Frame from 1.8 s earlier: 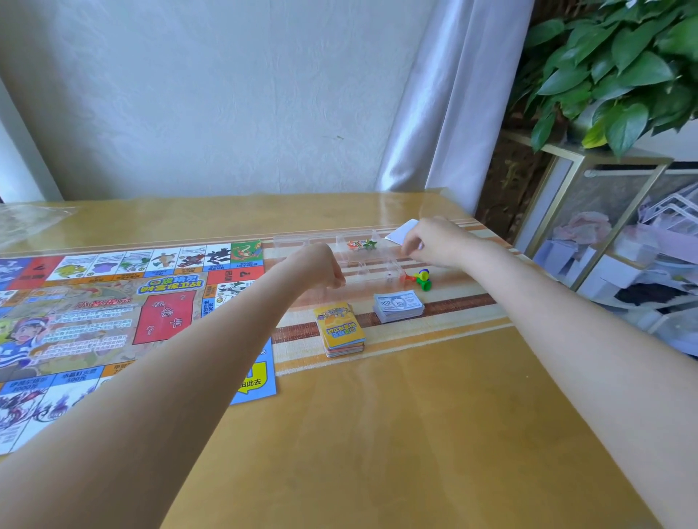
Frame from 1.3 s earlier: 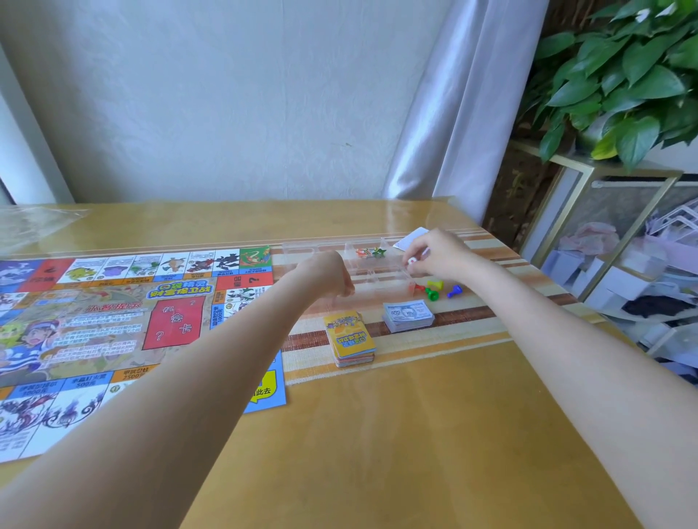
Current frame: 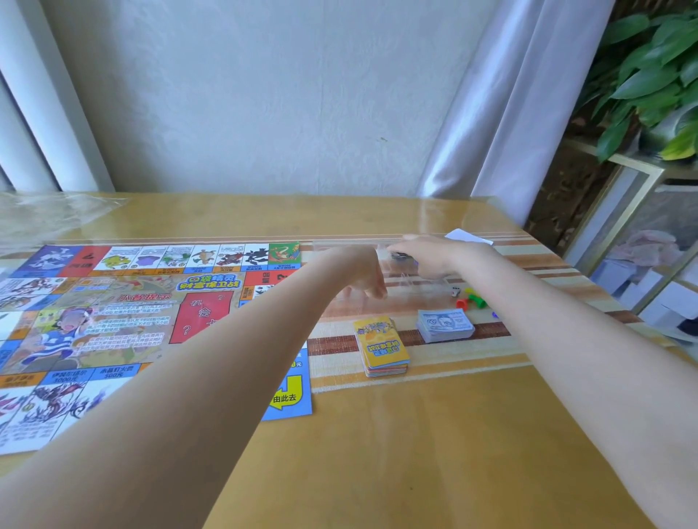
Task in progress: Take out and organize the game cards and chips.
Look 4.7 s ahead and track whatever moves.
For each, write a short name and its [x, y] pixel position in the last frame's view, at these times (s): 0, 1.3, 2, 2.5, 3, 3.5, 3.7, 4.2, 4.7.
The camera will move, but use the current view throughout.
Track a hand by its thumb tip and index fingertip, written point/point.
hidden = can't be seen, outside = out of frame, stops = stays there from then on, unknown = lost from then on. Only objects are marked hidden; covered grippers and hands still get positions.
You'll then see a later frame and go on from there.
clear plastic tray: [388, 278] [387, 277] [391, 276] [389, 276] [390, 275] [386, 272] [383, 257] [371, 238] [370, 239]
bunch of colorful star chips: [401, 257] [425, 228] [515, 300] [518, 301] [520, 303] stops
single star chip: hidden [421, 266] [421, 266] [421, 266] [438, 251] [497, 296] stops
yellow pawn: [469, 292] [469, 292] [469, 292] [469, 292] [469, 292] [469, 292] [466, 290] [457, 283] [459, 284]
left hand: [385, 296]/[383, 289] [383, 295]/[378, 286] [374, 291]/[370, 288] [366, 286]/[373, 291] [367, 285]/[373, 288] [366, 285]/[374, 284] [365, 257]/[374, 252] [373, 241]/[382, 236] [412, 289]/[425, 292]
right hand: [425, 260]/[399, 265] [427, 234]/[420, 224] [526, 301]/[507, 286] [433, 255]/[413, 246] [453, 245]/[439, 248] [504, 262]/[492, 260] [471, 290]/[462, 273] [461, 286]/[449, 274] [489, 312]/[484, 301]

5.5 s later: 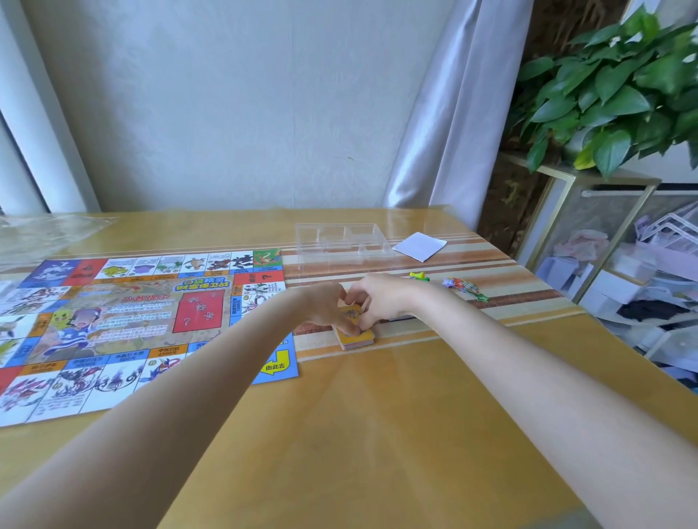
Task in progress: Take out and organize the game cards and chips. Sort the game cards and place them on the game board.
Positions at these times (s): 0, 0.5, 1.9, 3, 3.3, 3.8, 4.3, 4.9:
mixed deck of game cards: [352, 327] [340, 269] [266, 279] [276, 275] [274, 276] [275, 278] [282, 278] [272, 273]
blue game card: hidden hidden [268, 281] [349, 287] [343, 289] [332, 295] stops
red chance card: hidden hidden hidden [285, 276] [288, 277] [327, 332] stops
yellow game card: hidden hidden hidden [264, 269] [265, 271] [278, 279] [314, 262] [312, 297]
left hand: [358, 332]/[346, 296] [309, 254]/[316, 259] [277, 276]/[279, 270] [287, 275]/[289, 268] [289, 271]/[297, 269] [280, 275]/[284, 271] [282, 269]/[294, 270] [270, 268]/[274, 267]
right hand: [354, 333]/[343, 301] [343, 280]/[339, 253] [319, 273]/[320, 272] [367, 284]/[369, 269] [293, 274]/[294, 280] [326, 332]/[331, 313] [311, 264]/[313, 271] [296, 248]/[298, 265]

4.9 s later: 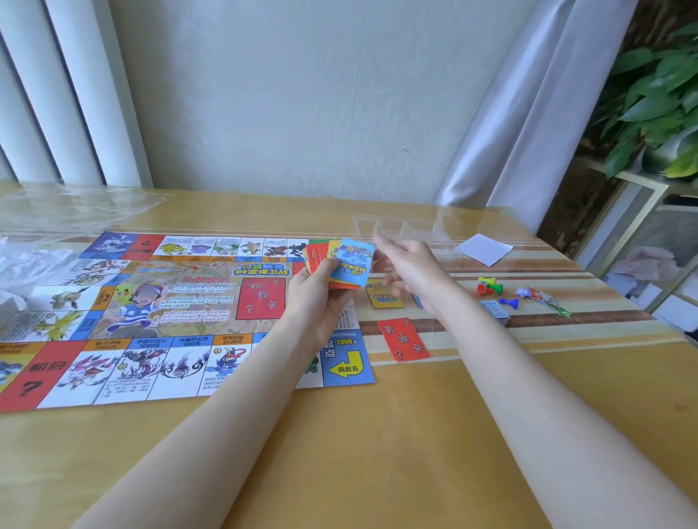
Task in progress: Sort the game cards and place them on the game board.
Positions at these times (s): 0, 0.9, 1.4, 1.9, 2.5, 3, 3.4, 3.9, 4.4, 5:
mixed deck of game cards: [341, 264] [350, 265] [344, 266] [334, 262] [342, 259] [343, 257] [352, 266] [347, 275] [366, 274] [352, 262]
blue game card: [352, 263] [428, 291] [427, 299] stops
yellow game card: hidden [362, 263] [364, 259] [385, 297] stops
small bunch of red chance cards: hidden hidden hidden [342, 263] [367, 262] [377, 262] [397, 263] [415, 345] stops
pair of blue-bordered game cards: hidden hidden hidden hidden hidden [344, 253] [361, 268] [354, 278] [389, 274] [415, 243]
left hand: [341, 258]/[344, 258] [361, 268]/[358, 263] [353, 259]/[359, 256] [341, 257]/[342, 254] [355, 256]/[359, 246] [363, 264]/[362, 248] [362, 256]/[366, 252] [357, 268]/[359, 265] [371, 271]/[389, 265] [355, 256]/[363, 246]
right hand: [370, 240]/[368, 258] [421, 287]/[416, 277] [364, 265]/[372, 265] [381, 278]/[390, 265] [368, 262]/[367, 257] [384, 264]/[383, 258] [400, 264]/[399, 258] [409, 344]/[424, 319] [381, 271]/[383, 267] [414, 250]/[415, 249]

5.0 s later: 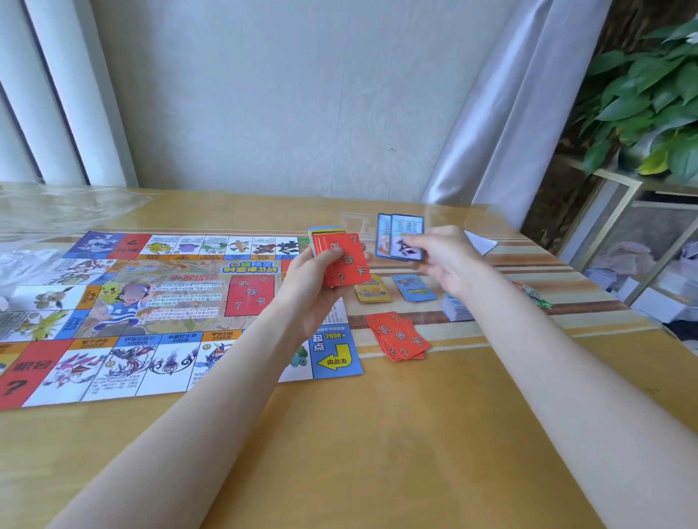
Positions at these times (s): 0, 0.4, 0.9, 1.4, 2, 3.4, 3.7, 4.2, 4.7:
mixed deck of game cards: [340, 257] [336, 261] [335, 259] [334, 253] [326, 251] [334, 247] [335, 253] [368, 274] [367, 272]
pair of blue-bordered game cards: [400, 237] [412, 283] [412, 291] stops
large bunch of red chance cards: [345, 260] [342, 263] [359, 257] [374, 251] [362, 253] [375, 255] [425, 303] [394, 334] [393, 337]
yellow game card: hidden hidden hidden hidden hidden [340, 247] [340, 255] [370, 277] [371, 275]
left hand: [343, 252]/[350, 242] [342, 254]/[347, 244] [343, 254]/[355, 244] [347, 251]/[352, 241] [351, 250]/[349, 240] [341, 235]/[351, 242] [337, 242]/[350, 244] [376, 270]/[382, 273] [375, 266]/[387, 272]
right hand: [401, 246]/[401, 244] [417, 291]/[428, 286] [360, 250]/[359, 248] [382, 250]/[379, 244] [375, 254]/[373, 245] [374, 259]/[367, 249] [421, 301]/[409, 295] [405, 325]/[408, 317] [396, 324]/[392, 310]

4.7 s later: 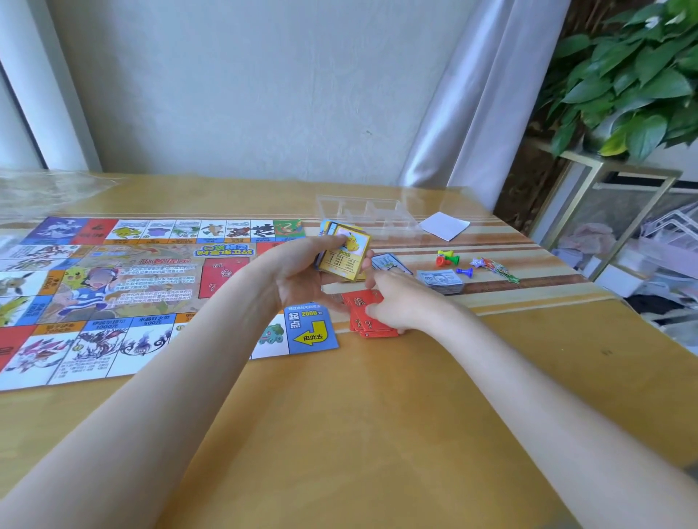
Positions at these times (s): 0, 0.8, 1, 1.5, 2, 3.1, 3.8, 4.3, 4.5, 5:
mixed deck of game cards: [341, 250] [329, 237] [328, 241] [293, 248] [310, 227] [321, 237] [308, 232] [292, 228] [314, 241] [314, 239]
yellow game card: [345, 252] [331, 239] [333, 243] [342, 243] [345, 271] [345, 271] [345, 271] [345, 271] hidden hidden
blue game card: hidden hidden hidden [296, 247] [325, 228] [387, 268] stops
bunch of yellow game cards: hidden hidden hidden hidden [300, 218] [344, 233] [353, 225] [353, 237] [347, 261] [347, 266]
blue game card: hidden hidden hidden hidden hidden hidden hidden [293, 227] [313, 240] [314, 237]
left hand: [349, 243]/[361, 249] [333, 229]/[343, 235] [335, 232]/[343, 234] [296, 243]/[296, 243] [321, 224]/[329, 226] [321, 233]/[329, 236] [319, 233]/[321, 230] [297, 218]/[305, 221] [321, 232]/[324, 238] [319, 232]/[326, 236]
right hand: [371, 300]/[368, 288] [351, 323]/[344, 284] [346, 252]/[358, 247] [348, 249]/[351, 250] [320, 236]/[325, 236] [347, 234]/[345, 231] [353, 229]/[353, 222] [360, 243]/[355, 241] [358, 265]/[351, 263] [355, 249]/[355, 249]

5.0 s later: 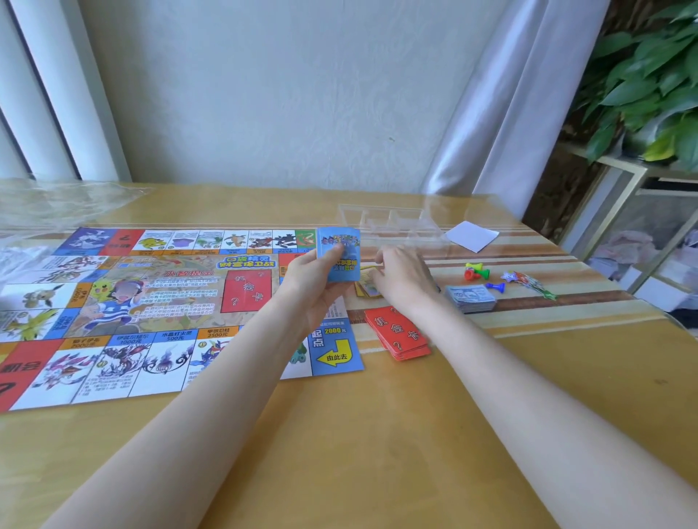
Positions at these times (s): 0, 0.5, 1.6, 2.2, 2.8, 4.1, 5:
mixed deck of game cards: [338, 253] [360, 244] [361, 266] [346, 253] [358, 261] [358, 259] [365, 265]
bunch of yellow game cards: [371, 280] hidden [386, 289] stops
blue game card: [339, 253] [390, 268] [421, 265] [418, 283] hidden hidden hidden
blue game card: hidden hidden [370, 267] [377, 247] [415, 281] stops
yellow game card: hidden hidden hidden [349, 254] [366, 261] [387, 285] [387, 285]
left hand: [344, 246]/[350, 250] [365, 246]/[378, 248] [363, 262]/[369, 260] [353, 247]/[359, 249] [362, 256]/[367, 257] [364, 265]/[365, 260] [368, 270]/[370, 267]
right hand: [379, 262]/[379, 262] [402, 238]/[398, 244] [417, 273]/[422, 248] [375, 253]/[383, 245] [389, 241]/[387, 248] [447, 261]/[475, 260] [433, 299]/[466, 297]

